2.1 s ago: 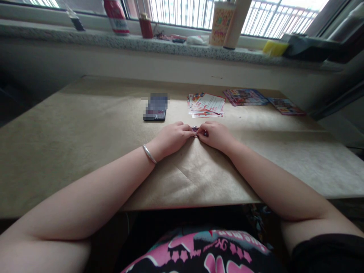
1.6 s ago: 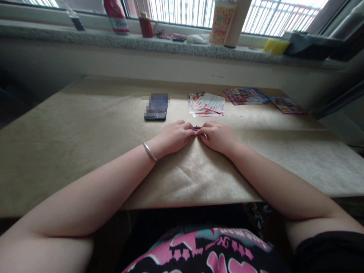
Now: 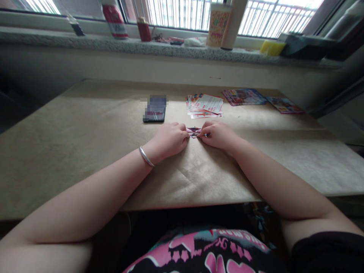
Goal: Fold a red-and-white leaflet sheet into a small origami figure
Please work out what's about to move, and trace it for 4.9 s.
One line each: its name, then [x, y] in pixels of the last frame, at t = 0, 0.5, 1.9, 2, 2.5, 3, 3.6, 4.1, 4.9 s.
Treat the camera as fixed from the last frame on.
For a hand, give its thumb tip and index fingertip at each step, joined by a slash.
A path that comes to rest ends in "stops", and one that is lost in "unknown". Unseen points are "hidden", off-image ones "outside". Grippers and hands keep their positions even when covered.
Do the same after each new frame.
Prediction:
left hand: [187, 138]/[186, 139] [184, 137]/[181, 140] [190, 139]/[191, 124] [190, 139]/[191, 126] [190, 139]/[187, 135] [188, 138]/[189, 137] [188, 136]/[188, 138] [188, 139]/[186, 141] [187, 138]/[185, 140]
right hand: [201, 137]/[197, 138] [203, 137]/[199, 138] [198, 137]/[191, 124] [199, 137]/[191, 123] [194, 138]/[194, 134] [198, 138]/[197, 139] stops

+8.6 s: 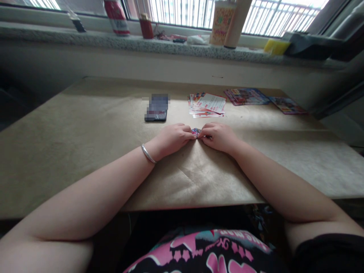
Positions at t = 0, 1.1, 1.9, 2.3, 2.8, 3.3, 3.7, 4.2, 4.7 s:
left hand: [191, 138]/[194, 140] [192, 137]/[194, 139] [191, 138]/[194, 141] [191, 140]/[194, 141] [187, 139]/[189, 142] [184, 140]/[185, 143] [191, 144]/[194, 141] [194, 141]/[195, 140] [191, 137]/[189, 133]

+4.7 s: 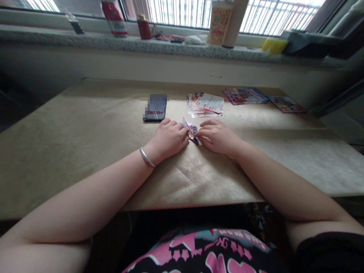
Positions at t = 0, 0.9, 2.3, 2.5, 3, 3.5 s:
left hand: [189, 137]/[187, 133] [187, 138]/[195, 133] [190, 138]/[188, 139] stops

